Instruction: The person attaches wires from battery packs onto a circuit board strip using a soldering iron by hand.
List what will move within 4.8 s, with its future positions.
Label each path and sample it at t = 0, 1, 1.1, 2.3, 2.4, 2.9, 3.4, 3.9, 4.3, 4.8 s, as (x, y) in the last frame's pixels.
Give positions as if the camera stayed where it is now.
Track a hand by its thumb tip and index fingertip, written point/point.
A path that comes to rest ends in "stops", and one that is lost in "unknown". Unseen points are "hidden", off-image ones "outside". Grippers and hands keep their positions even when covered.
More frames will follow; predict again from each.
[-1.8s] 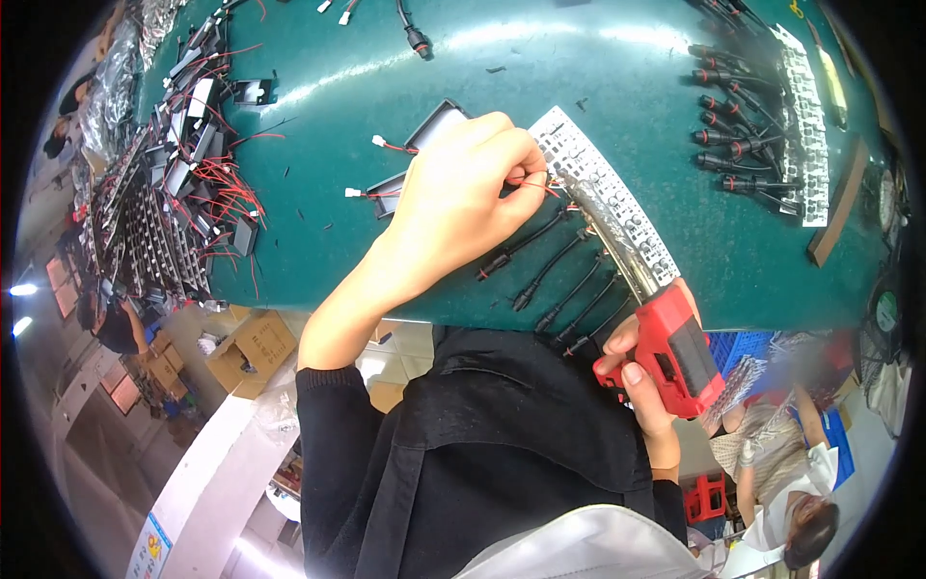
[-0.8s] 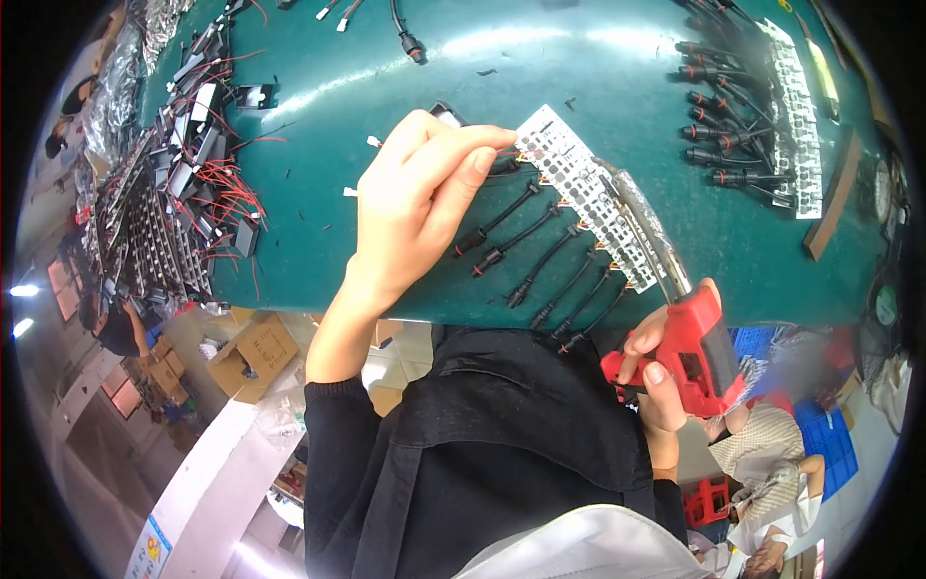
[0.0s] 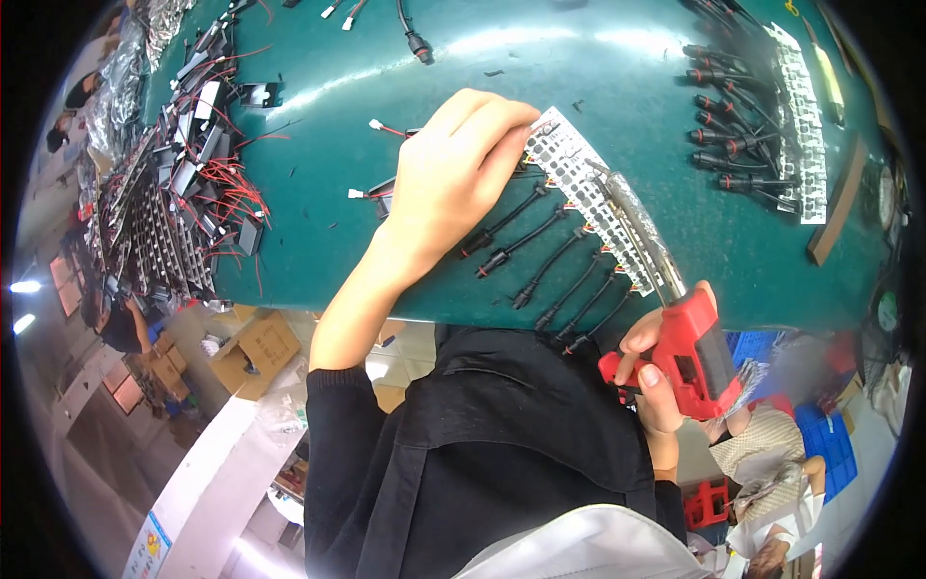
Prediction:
red soldering gun: (692, 337) (677, 333) (675, 333) (697, 324) (703, 320) (703, 317) (708, 325) (709, 312) (709, 320) (706, 339)
black battery case: (260, 96) (260, 96) (260, 96) (260, 96) (260, 96) (293, 70) (326, 17) outside stops
black battery case with red wires: hidden hidden hidden hidden outside outside outside outside outside (396, 163)
left hand: (523, 132)/(532, 113) (523, 176)/(524, 166) (523, 175)/(524, 165) (521, 168)/(517, 149) (419, 127)/(415, 107) (290, 88)/(297, 67) outside outside outside (457, 134)/(471, 113)
right hand: (649, 364)/(685, 277) (636, 362)/(667, 276) (634, 362)/(666, 276) (655, 356)/(680, 276) (664, 351)/(697, 268) (662, 348)/(699, 266) (666, 352)/(673, 312) (667, 346)/(708, 266) (669, 348)/(707, 272) (663, 368)/(708, 285)

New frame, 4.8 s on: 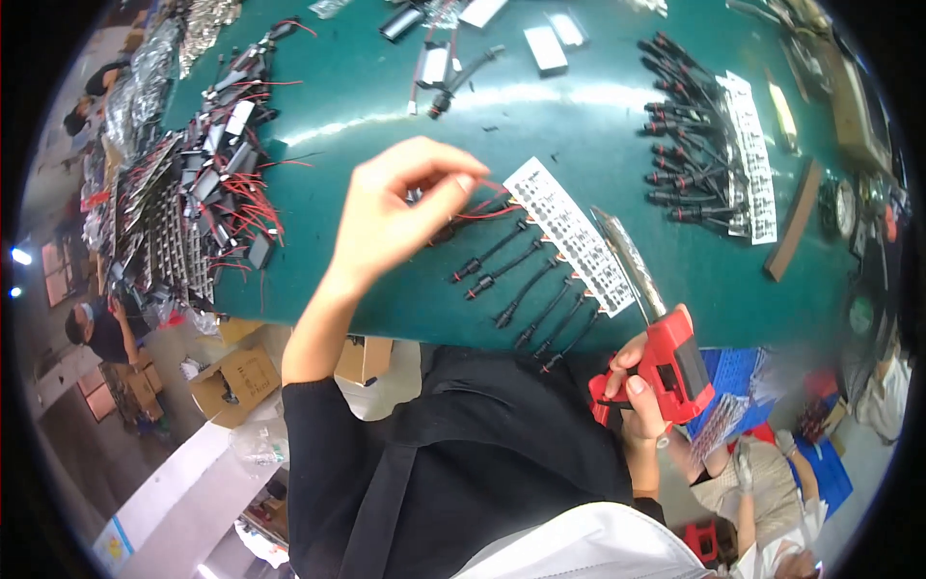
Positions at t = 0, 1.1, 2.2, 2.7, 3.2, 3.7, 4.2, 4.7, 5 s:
red soldering gun: (670, 352) (641, 365) (648, 364) (653, 367) (641, 363) (645, 363) (657, 359) (675, 349) (691, 351)
black battery case with red wires: (415, 194) (430, 208) (431, 207) (427, 207) (431, 208) (433, 209) (433, 209) (444, 211) (433, 225)
left hand: (462, 177)/(474, 162) (519, 236)/(525, 232) (519, 233)/(524, 228) (516, 229)/(520, 215) (523, 242)/(523, 238) (523, 241)/(524, 239) (525, 236)/(526, 234) (534, 243)/(530, 234) (316, 226)/(309, 208)
right hand: (631, 377)/(670, 308) (603, 386)/(635, 319) (609, 387)/(645, 315) (616, 388)/(651, 318) (605, 383)/(633, 318) (607, 384)/(641, 315) (619, 380)/(659, 308) (639, 375)/(670, 304) (659, 375)/(695, 305)

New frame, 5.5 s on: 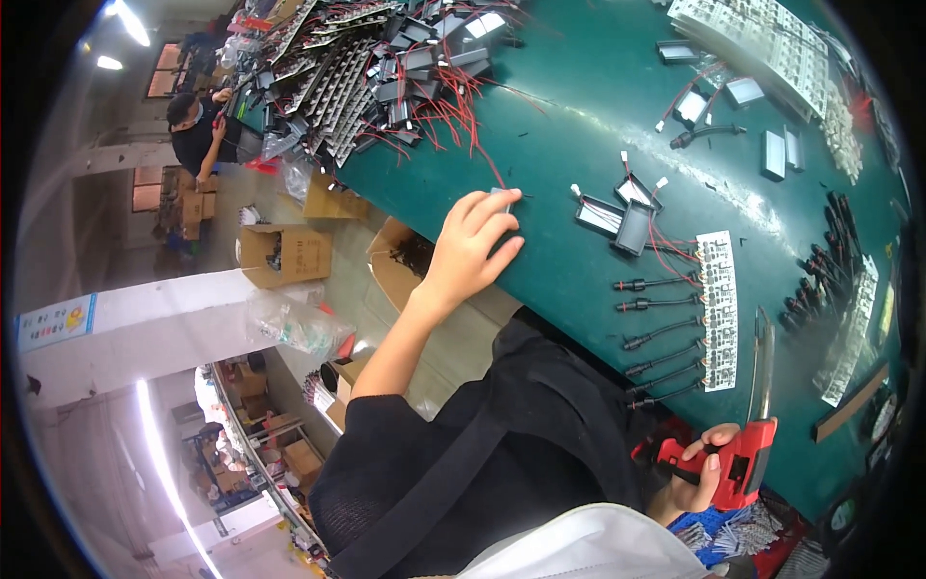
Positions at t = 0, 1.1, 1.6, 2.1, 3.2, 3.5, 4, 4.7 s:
red soldering gun: (747, 452) (730, 461) (709, 467) (701, 456) (710, 459) (708, 463) (702, 460) (700, 461)
black battery case with red wires: (501, 200) (555, 175) (639, 221) (645, 223) (646, 220) (649, 218) (663, 211) (691, 223)
left hand: (514, 237)/(506, 225) (590, 175)/(588, 162) (685, 308)/(696, 306) (682, 306)/(700, 305) (685, 302)/(699, 302) stops
right hand: (715, 458)/(763, 415) (703, 463)/(740, 421) (678, 470)/(729, 428) (668, 457)/(713, 416) (680, 462)/(725, 420) (678, 465)/(723, 425) (667, 461)/(714, 421) (667, 462)/(712, 421)

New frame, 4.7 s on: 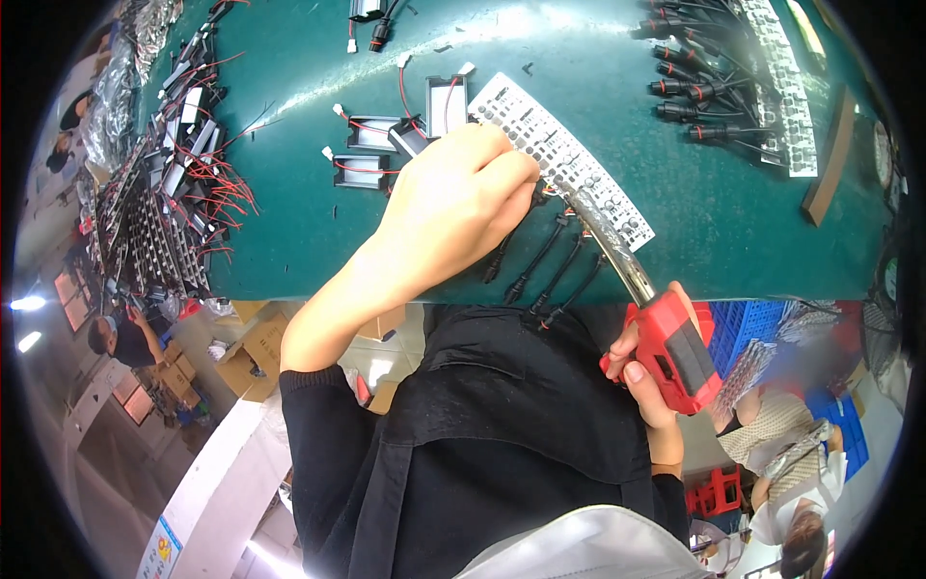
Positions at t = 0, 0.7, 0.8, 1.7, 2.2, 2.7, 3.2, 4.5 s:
red soldering gun: (671, 339) (668, 329) (668, 330) (678, 332) (688, 337) (703, 334) (714, 304) (694, 334)
white circuit board strip with cables: (567, 159) (567, 159) (567, 159) (567, 159) (567, 159) (568, 163) (562, 157) (535, 110)
black battery case with red wires: (447, 106) (447, 94) (447, 94) (450, 91) (452, 89) (452, 90) (437, 97) (403, 55)
right hand: (627, 363)/(662, 282) (628, 353)/(656, 277) (629, 352)/(657, 276) (635, 355)/(667, 275) (640, 361)/(683, 275) (657, 363)/(700, 270) (677, 343)/(714, 232) (652, 366)/(705, 262)

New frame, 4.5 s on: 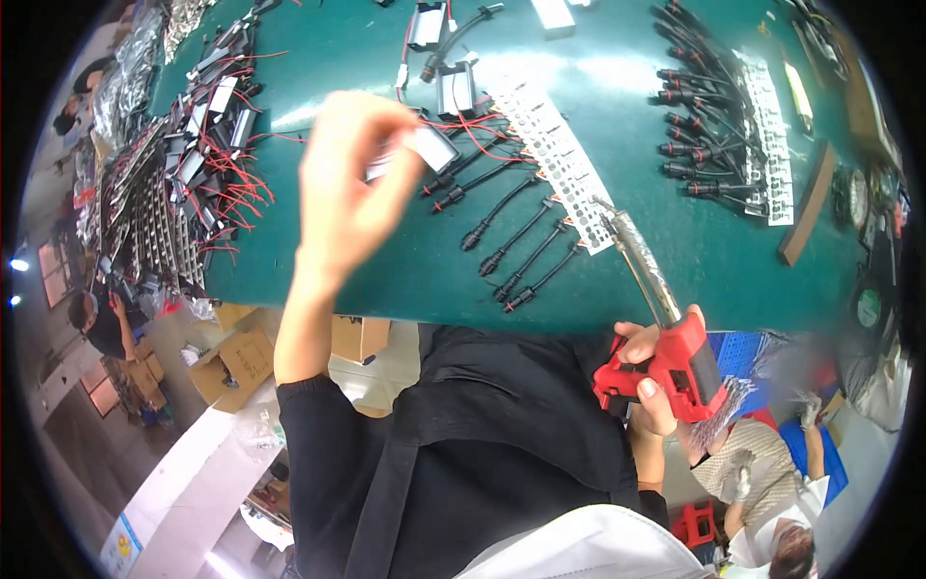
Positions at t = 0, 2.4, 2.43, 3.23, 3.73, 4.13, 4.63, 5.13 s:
red soldering gun: (683, 356) (649, 340) (649, 340) (663, 344) (652, 326) (680, 333) (697, 331) (672, 358)
black battery case with red wires: hidden (244, 133) (244, 133) (244, 133) (244, 133) (244, 133) (243, 134) (352, 143)
left hand: (413, 139)/(408, 130) (531, 188)/(539, 174) (531, 188)/(540, 174) (531, 187)/(543, 175) (541, 190)/(547, 175) (541, 191)/(554, 171) (320, 122)/(308, 104) (479, 161)/(476, 148)
right hand: (648, 383)/(692, 296) (604, 361)/(640, 289) (603, 360)/(639, 289) (614, 363)/(658, 288) (610, 351)/(649, 279) (641, 356)/(671, 284) (659, 353)/(696, 282) (631, 376)/(680, 302)

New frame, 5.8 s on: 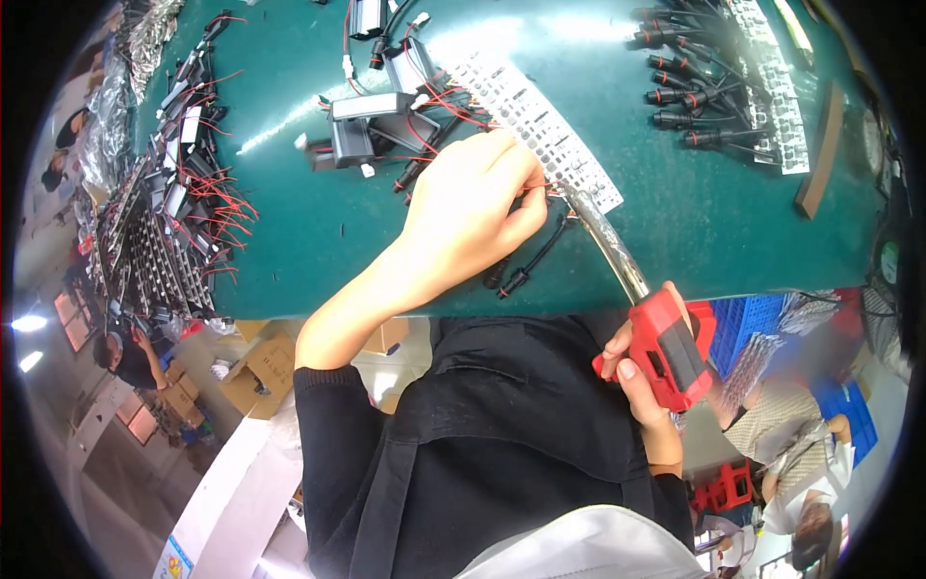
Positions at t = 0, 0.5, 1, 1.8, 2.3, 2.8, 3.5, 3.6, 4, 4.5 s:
red soldering gun: (664, 337) (667, 342) (663, 335) (678, 340) (664, 329) (692, 331) (711, 313) (710, 328) (706, 347) (680, 360)
black battery case with red wires: hidden hidden hidden hidden hidden hidden (242, 216) (251, 207) (295, 208) (389, 214)
left hand: (534, 186)/(528, 182) (534, 185)/(525, 182) (534, 186)/(524, 183) (529, 187)/(530, 171) (532, 190)/(530, 179) (534, 186)/(534, 176) (241, 199)/(243, 177) (245, 189)/(244, 172) (383, 173)/(383, 141) (534, 212)/(557, 206)
right hand: (619, 360)/(657, 281) (623, 361)/(658, 283) (620, 360)/(656, 281) (632, 367)/(676, 278) (619, 354)/(652, 275) (644, 362)/(684, 274) (671, 347)/(698, 262) (670, 353)/(692, 274) (662, 373)/(709, 287) (640, 381)/(674, 304)

